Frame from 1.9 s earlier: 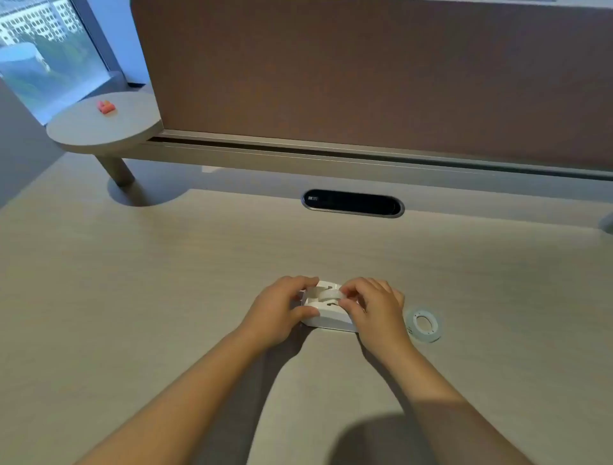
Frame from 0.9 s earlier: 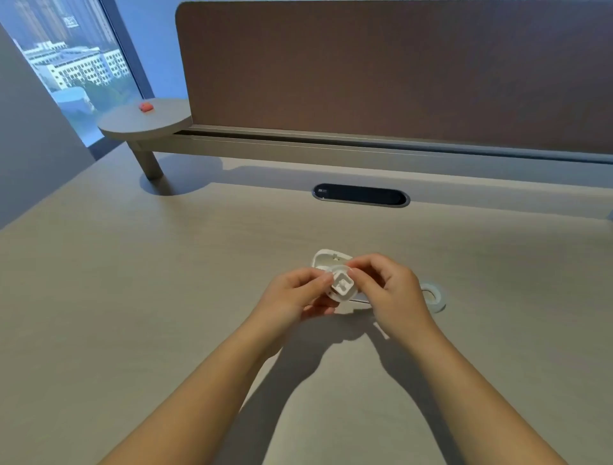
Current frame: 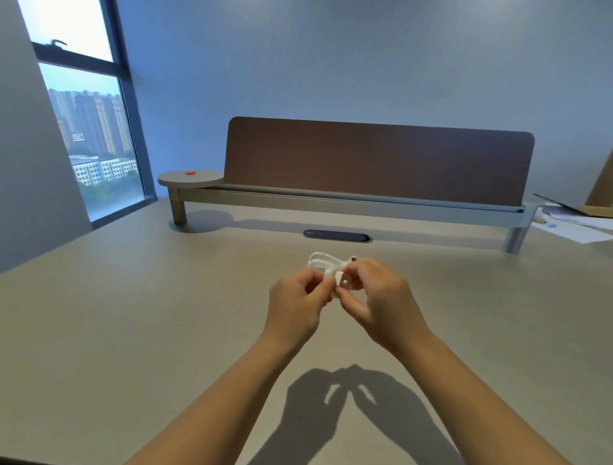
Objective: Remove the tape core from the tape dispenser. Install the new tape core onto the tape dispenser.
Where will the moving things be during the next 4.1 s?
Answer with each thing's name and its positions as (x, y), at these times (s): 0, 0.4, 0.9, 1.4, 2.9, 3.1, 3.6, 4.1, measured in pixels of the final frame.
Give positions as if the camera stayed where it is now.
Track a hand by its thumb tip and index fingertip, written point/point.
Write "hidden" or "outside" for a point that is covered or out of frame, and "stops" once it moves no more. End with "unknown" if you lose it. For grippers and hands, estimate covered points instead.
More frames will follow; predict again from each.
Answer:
empty white tape core ring: (331, 279) (328, 291) (331, 306) stops
white square spindle hub: (343, 280) (359, 271) (390, 285) (425, 292) (333, 269) (335, 270) (334, 274) (338, 267)
roll of clear tape: (388, 283) (388, 283) (388, 283) (390, 284) (328, 269) (329, 270) (330, 271) (338, 267)
left hand: (335, 270)/(343, 279) (320, 281)/(320, 278) (327, 284)/(324, 287) (383, 285)/(384, 277) (326, 264)/(337, 269) (328, 266)/(337, 272) (329, 264)/(334, 271) (330, 256)/(343, 260)
right hand: (334, 288)/(340, 280) (354, 272)/(361, 263) (390, 284)/(391, 275) (420, 291)/(424, 286) (332, 263)/(333, 258) (334, 266)/(334, 259) (331, 270)/(330, 265) (339, 260)/(331, 260)

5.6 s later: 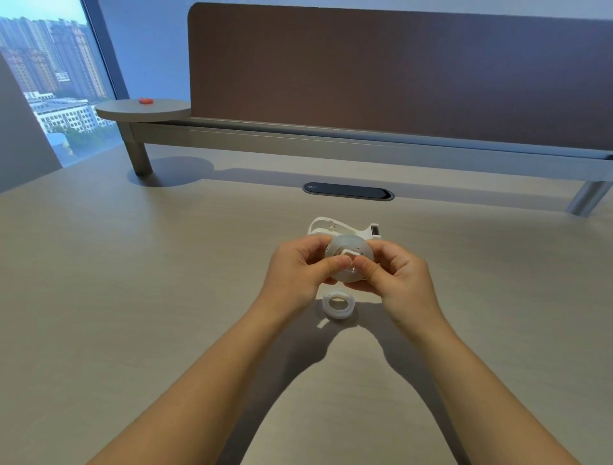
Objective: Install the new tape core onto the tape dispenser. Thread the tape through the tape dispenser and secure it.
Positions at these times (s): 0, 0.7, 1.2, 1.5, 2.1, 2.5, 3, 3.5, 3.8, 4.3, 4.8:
white square spindle hub: (350, 259) (355, 266) (338, 245) (327, 212) (333, 231) stops
roll of clear tape: (350, 257) (356, 264) (337, 241) (325, 209) (336, 228) stops
left hand: (355, 252)/(360, 242) (344, 259)/(347, 244) (329, 233)/(332, 226) (325, 196)/(324, 190) (331, 216)/(332, 212) (327, 211)/(331, 218) (328, 209)/(329, 213) (315, 215)/(320, 215) (316, 216)/(320, 215) stops
right hand: (347, 254)/(344, 247) (367, 242)/(346, 262) (355, 242)/(351, 234) (354, 232)/(362, 210) (343, 236)/(346, 219) (341, 236)/(344, 221) (353, 206)/(348, 205) (332, 207)/(331, 217) (345, 209)/(342, 219) (330, 211)/(345, 221) (370, 217)/(363, 227)

